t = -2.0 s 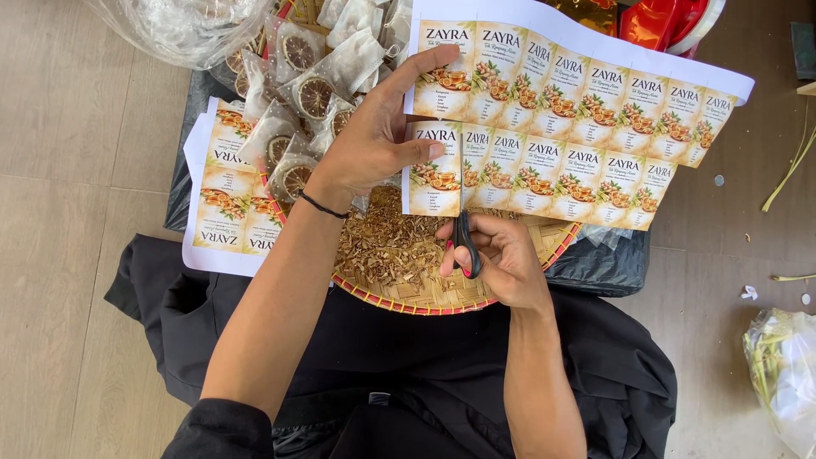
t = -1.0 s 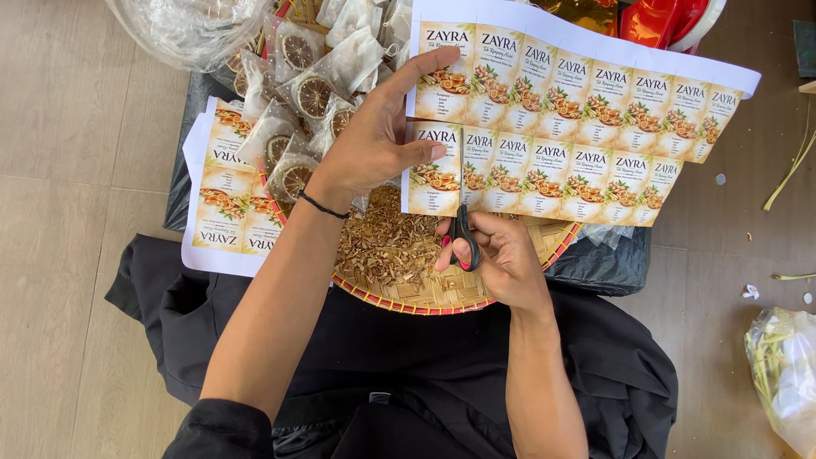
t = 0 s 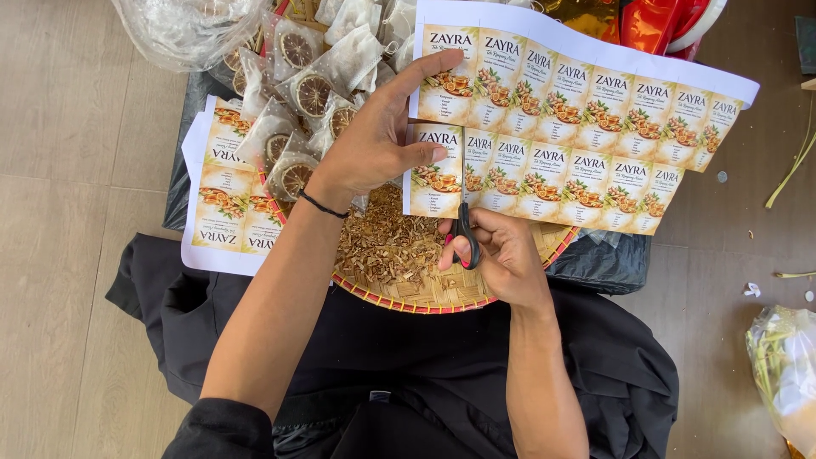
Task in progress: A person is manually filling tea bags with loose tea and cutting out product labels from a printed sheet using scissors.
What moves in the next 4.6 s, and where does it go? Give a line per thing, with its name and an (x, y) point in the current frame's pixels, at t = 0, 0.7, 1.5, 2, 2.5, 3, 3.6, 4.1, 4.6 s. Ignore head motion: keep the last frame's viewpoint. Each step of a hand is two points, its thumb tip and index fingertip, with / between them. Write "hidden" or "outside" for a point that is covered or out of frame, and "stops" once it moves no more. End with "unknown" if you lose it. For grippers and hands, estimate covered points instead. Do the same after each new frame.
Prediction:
black and pink scissors: (463, 218) (462, 218) (529, 193) (553, 169) (567, 176) (548, 177) (515, 182) (472, 186) (509, 200)
printed sheet of ZAYRA labels: (571, 128) (572, 115) (563, 106) (524, 89) (438, 106) (420, 122) (398, 143) (352, 141) (382, 154)
single ZAYRA label: (433, 171) (428, 165) (427, 158) (379, 170) (326, 225) (259, 247) (221, 229) (430, 188) (457, 211)
left hand: (442, 159)/(459, 60) (434, 155)/(452, 51) (426, 148)/(439, 40) (392, 136)/(404, 12) (330, 196)/(318, 92) (270, 200)/(268, 148) (241, 189)/(176, 143) (454, 182)/(437, 146) (356, 138)/(311, 111)
right hand: (455, 242)/(445, 233) (464, 260)/(450, 246) (525, 232)/(496, 198) (503, 191)/(534, 163) (509, 177)/(555, 157) (506, 189)/(552, 151) (485, 214)/(509, 170) (430, 217)/(459, 181) (453, 221)/(488, 186)

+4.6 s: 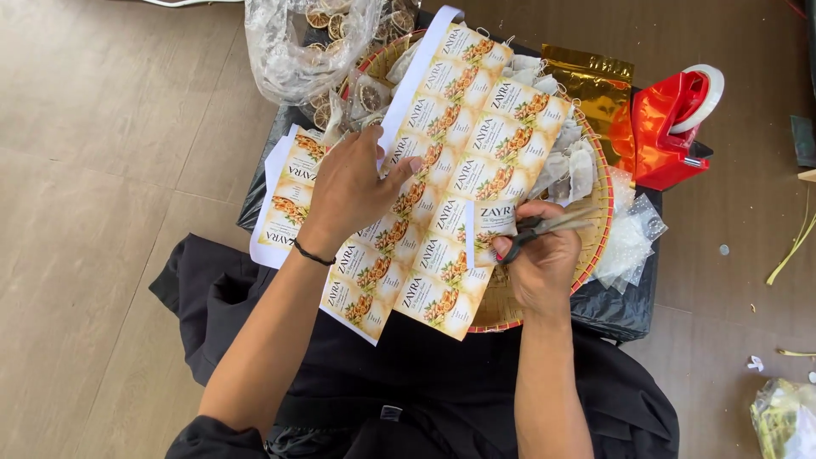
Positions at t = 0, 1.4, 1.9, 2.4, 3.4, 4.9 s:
black and pink scissors: (538, 227) (546, 211) (546, 213) (547, 212) (538, 199) (538, 169)
printed sheet of ZAYRA labels: (433, 179) (206, 187) (245, 157) (252, 186) (285, 174) (299, 166)
single ZAYRA label: (492, 232) (504, 218) (505, 220) (505, 220) (500, 209) (481, 179)
left hand: (416, 162)/(379, 139) (153, 184)/(131, 143) (200, 159)/(186, 130) (240, 176)/(190, 145) (309, 182)/(332, 152) (478, 170)/(482, 160)
right hand: (488, 240)/(520, 213) (507, 237)/(536, 208) (509, 237)/(538, 209) (508, 229)/(537, 206) (502, 218)/(528, 194) (509, 195)/(527, 172)

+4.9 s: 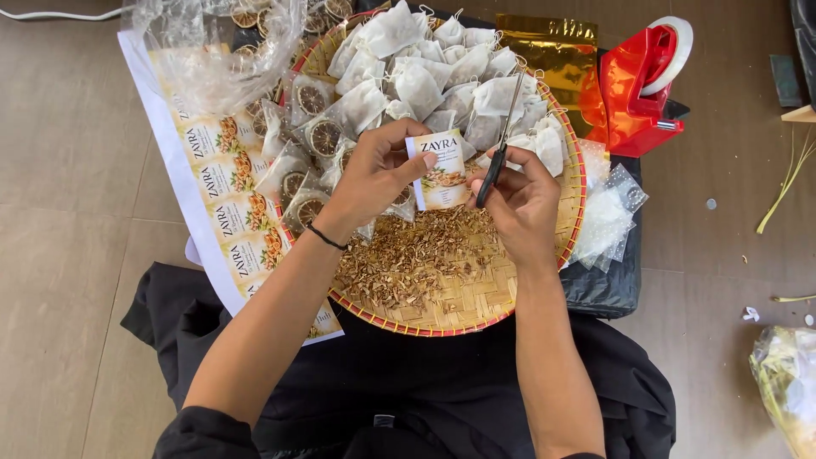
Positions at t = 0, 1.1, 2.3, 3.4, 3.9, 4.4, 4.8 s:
black and pink scissors: (500, 150) (487, 157) (470, 206) (491, 192) stops
single ZAYRA label: (439, 170) (436, 187) (425, 135) (459, 156) stops
left hand: (434, 160)/(436, 149) (441, 178)/(441, 161) (436, 163)/(414, 116) (440, 171)/(442, 153) stops
right hand: (472, 183)/(489, 155) (467, 187)/(485, 157) (458, 246)/(453, 222) (471, 223)/(469, 201) stops

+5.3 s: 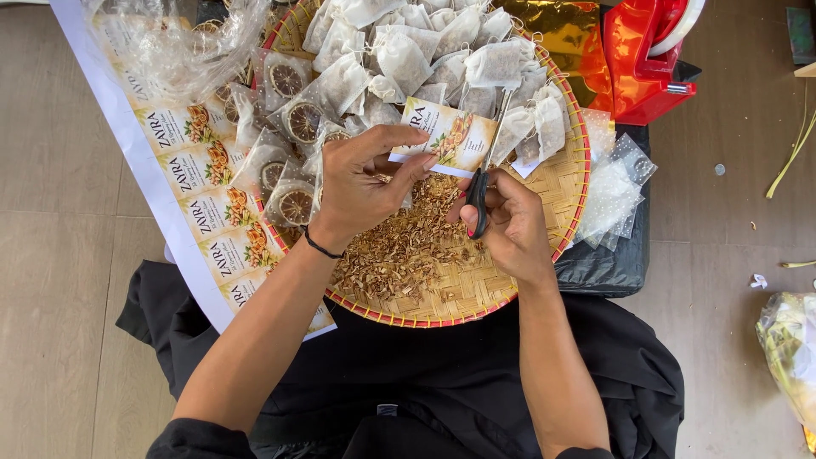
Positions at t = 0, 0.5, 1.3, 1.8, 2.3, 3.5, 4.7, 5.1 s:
black and pink scissors: (482, 173) (481, 174) (479, 177) (498, 167) (516, 163) (521, 163) (492, 165) (460, 191)
single ZAYRA label: (445, 138) (445, 139) (444, 139) (444, 140) (442, 150) (445, 162) (430, 150) (409, 116)
left hand: (430, 156)/(430, 141) (429, 156)/(429, 139) (429, 155)/(429, 138) (431, 151)/(433, 133) (423, 158)/(440, 136) (430, 164)/(424, 117) (429, 163)/(433, 139) (415, 131)/(408, 102)
right hand: (463, 207)/(462, 190) (463, 207)/(461, 192) (459, 206)/(460, 194) (468, 196)/(474, 178) (473, 190)/(493, 162) (470, 192)/(491, 167) (458, 199)/(471, 175) (449, 237)/(448, 217)

